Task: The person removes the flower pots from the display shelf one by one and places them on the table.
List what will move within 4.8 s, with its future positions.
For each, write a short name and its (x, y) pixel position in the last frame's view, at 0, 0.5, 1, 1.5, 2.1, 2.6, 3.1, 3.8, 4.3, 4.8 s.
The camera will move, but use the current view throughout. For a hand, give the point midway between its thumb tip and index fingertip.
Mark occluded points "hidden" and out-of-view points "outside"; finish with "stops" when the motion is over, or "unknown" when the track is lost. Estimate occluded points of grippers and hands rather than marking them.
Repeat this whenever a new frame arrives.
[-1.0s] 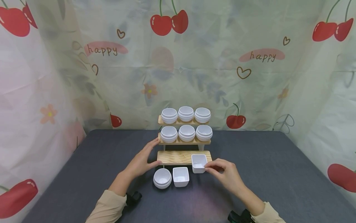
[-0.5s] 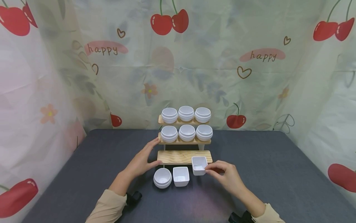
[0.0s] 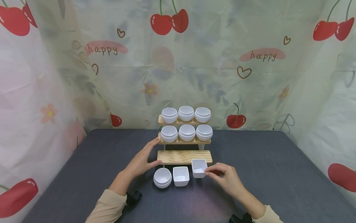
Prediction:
white square flower pot: (200, 168) (199, 171) (198, 173) (198, 174) stops
right hand: (204, 171) (204, 173) (202, 174) (202, 175) (202, 177) (202, 178) (201, 179) (202, 178) (202, 174) (207, 155)

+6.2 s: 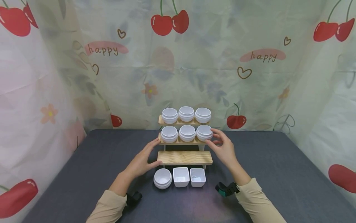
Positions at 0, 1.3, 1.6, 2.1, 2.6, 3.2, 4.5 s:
white round flower pot: (205, 133) (205, 133) (206, 133) (206, 135) (208, 137) (210, 140) (213, 148)
right hand: (207, 134) (208, 134) (209, 134) (209, 136) (211, 138) (213, 141) (217, 150)

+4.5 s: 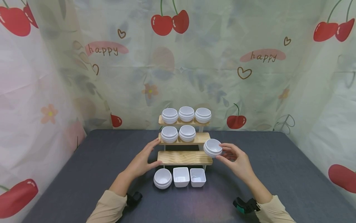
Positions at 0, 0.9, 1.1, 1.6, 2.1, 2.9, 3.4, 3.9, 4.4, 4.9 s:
white round flower pot: (213, 148) (215, 154) (216, 156) (217, 159) (218, 163) (217, 168) (216, 171) (216, 173) (216, 175) (215, 176)
right hand: (217, 150) (219, 155) (219, 157) (221, 160) (222, 163) (221, 168) (220, 170) (220, 173) (219, 175) (219, 176)

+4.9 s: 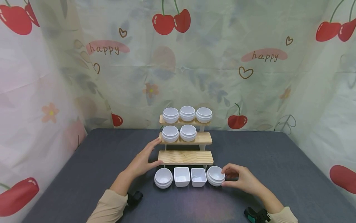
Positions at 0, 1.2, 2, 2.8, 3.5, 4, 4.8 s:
right hand: (219, 176) (219, 178) (219, 176) (216, 166) (203, 145) (196, 136) (190, 134)

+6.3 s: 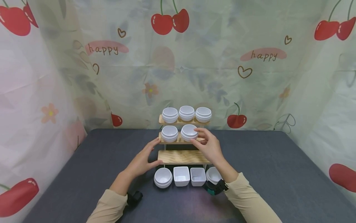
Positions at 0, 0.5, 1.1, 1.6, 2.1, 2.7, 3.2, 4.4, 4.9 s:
white round flower pot: (189, 133) (193, 135) (201, 138) (206, 140) (208, 141) (212, 143) (215, 145) (220, 150) (223, 152)
right hand: (192, 134) (196, 136) (203, 139) (207, 141) (210, 143) (214, 145) (217, 147) (222, 152) (225, 154)

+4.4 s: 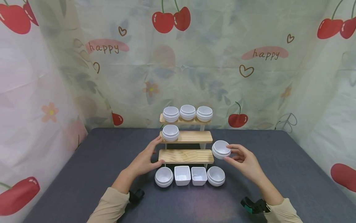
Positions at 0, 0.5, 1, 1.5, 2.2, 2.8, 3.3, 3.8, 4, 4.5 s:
white round flower pot: (221, 149) (224, 151) (228, 154) (229, 156) (232, 159) (234, 163) (234, 166) (235, 168) (235, 169) (235, 172)
right hand: (223, 152) (226, 154) (229, 156) (232, 158) (234, 161) (236, 164) (237, 166) (238, 168) (238, 169) (239, 172)

